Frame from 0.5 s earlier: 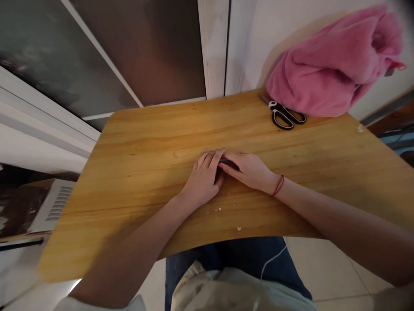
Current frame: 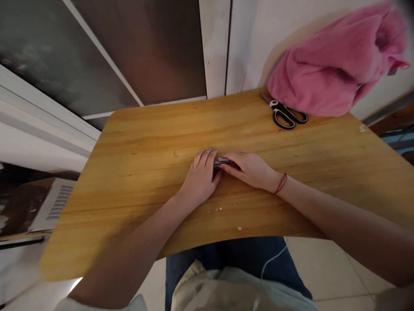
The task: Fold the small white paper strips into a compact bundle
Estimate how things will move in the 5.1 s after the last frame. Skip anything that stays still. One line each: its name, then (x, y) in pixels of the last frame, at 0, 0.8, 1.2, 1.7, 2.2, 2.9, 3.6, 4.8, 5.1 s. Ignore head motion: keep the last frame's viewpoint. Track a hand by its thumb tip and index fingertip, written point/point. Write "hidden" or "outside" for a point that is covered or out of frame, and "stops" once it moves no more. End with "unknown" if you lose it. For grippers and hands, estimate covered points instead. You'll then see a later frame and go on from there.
left hand: (220, 169)/(218, 151) (217, 168)/(222, 152) (219, 167)/(222, 153) (220, 167)/(222, 152) (219, 166)/(220, 151) (220, 167)/(222, 145) (220, 167)/(224, 151) (218, 168)/(227, 147) (217, 167)/(224, 146)
right hand: (220, 167)/(221, 162) (223, 167)/(219, 158) (222, 166)/(220, 157) (227, 158)/(226, 158) (231, 158)/(233, 158) (229, 161)/(226, 158) (226, 159)/(223, 159) (225, 170)/(223, 158) (224, 170)/(220, 157)

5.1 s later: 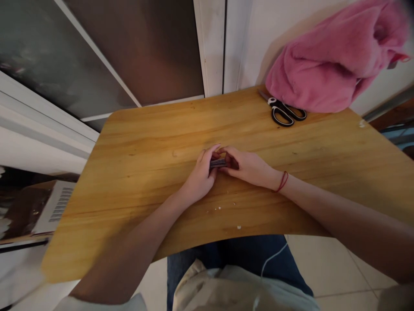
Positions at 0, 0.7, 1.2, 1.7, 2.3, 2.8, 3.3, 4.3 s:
stack of small white paper strips: (218, 162) (217, 164) (219, 165) (217, 166) (219, 165) (219, 162) (218, 156) (212, 144)
left hand: (215, 167)/(221, 146) (218, 168)/(223, 147) (221, 170)/(224, 146) (216, 170)/(217, 144) (213, 167)/(217, 166) (224, 171)/(227, 156) (220, 161)/(221, 151) (201, 146)/(202, 138)
right hand: (223, 169)/(218, 157) (222, 158)/(219, 156) (224, 159)/(220, 158) (224, 167)/(225, 165) (222, 167)/(221, 163) (221, 166)/(222, 168) (219, 164)/(218, 155) (225, 152)/(226, 147)

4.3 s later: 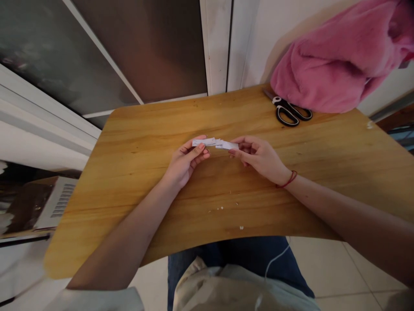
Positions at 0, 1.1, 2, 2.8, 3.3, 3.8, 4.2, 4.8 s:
stack of small white paper strips: (215, 143) (222, 155) (215, 146) (219, 153) (221, 151) (216, 144) (219, 146) (224, 153)
left hand: (204, 145)/(205, 137) (223, 159)/(225, 149) (207, 143)/(210, 139) (220, 155)/(222, 148) (218, 153)/(221, 145) (205, 142)/(208, 137) (211, 148)/(213, 142) (224, 159)/(224, 150)
right hand: (228, 152)/(230, 146) (223, 162)/(223, 155) (228, 153)/(227, 148) (223, 160)/(222, 150) (223, 159)/(221, 155) (227, 151)/(224, 147) (231, 149)/(229, 141) (224, 160)/(221, 150)

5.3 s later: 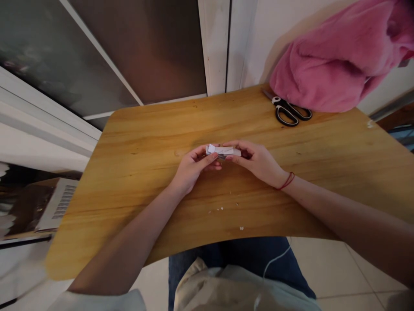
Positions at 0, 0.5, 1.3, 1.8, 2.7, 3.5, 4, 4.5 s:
stack of small white paper strips: (223, 151) (224, 153) (219, 152) (214, 151) (212, 147) (213, 149) (220, 156) (223, 159)
left hand: (218, 155)/(219, 147) (221, 157)/(222, 150) (212, 150)/(217, 147) (209, 149)/(215, 145) (207, 146)/(212, 142) (212, 150)/(213, 143) (224, 161)/(224, 151) (224, 164)/(226, 153)
right hand: (226, 158)/(222, 148) (226, 158)/(228, 150) (226, 161)/(220, 148) (235, 146)/(228, 145) (228, 162)/(230, 156) (234, 149)/(236, 148) (226, 161)/(231, 152) (227, 159)/(229, 151)

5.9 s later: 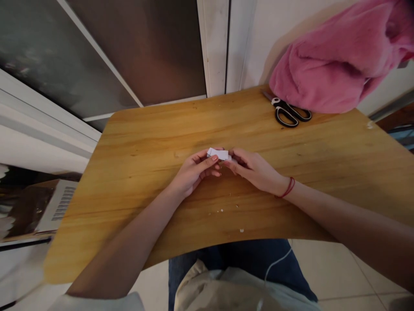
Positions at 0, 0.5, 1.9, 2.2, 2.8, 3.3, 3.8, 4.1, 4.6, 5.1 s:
stack of small white paper strips: (219, 155) (215, 148) (221, 156) (217, 151) (222, 153) (222, 155) (200, 142) (223, 153) (224, 160) (210, 150)
left hand: (219, 157)/(223, 150) (207, 147)/(211, 141) (222, 162)/(225, 153) (210, 150)/(214, 143) (219, 158)/(220, 157) (223, 162)/(224, 156) (202, 144)/(205, 141) (223, 162)/(224, 158) (228, 167)/(228, 155) (211, 151)/(212, 146)
right hand: (223, 162)/(231, 168) (227, 157)/(231, 158) (223, 167)/(225, 166) (225, 163)/(226, 162) (225, 161)/(226, 158) (223, 167)/(226, 162) (227, 157)/(229, 152) (224, 162)/(227, 155) (221, 168)/(223, 164) (231, 152)/(231, 148)

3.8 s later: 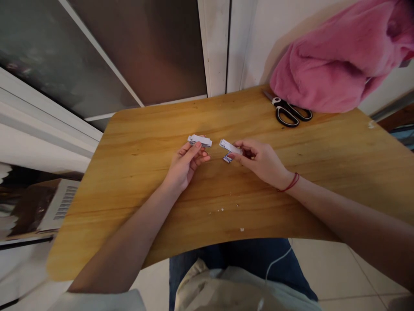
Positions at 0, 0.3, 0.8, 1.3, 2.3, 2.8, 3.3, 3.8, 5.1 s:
stack of small white paper strips: (201, 141) (223, 153) (224, 159) (211, 149) (219, 158) (215, 155) (211, 149) stops
left hand: (203, 143)/(205, 141) (224, 161)/(224, 157) (229, 166)/(229, 154) (212, 150)/(213, 145) (223, 162)/(224, 163) (215, 152)/(218, 151) (208, 147)/(212, 144) (210, 148)/(214, 144) (212, 149)/(216, 145)
right hand: (227, 156)/(230, 151) (225, 161)/(227, 154) (222, 167)/(223, 163) (232, 151)/(232, 148) (230, 158)/(224, 158) (239, 157)/(220, 150) (239, 172)/(239, 169) (240, 171)/(239, 166) (248, 168)/(235, 169)

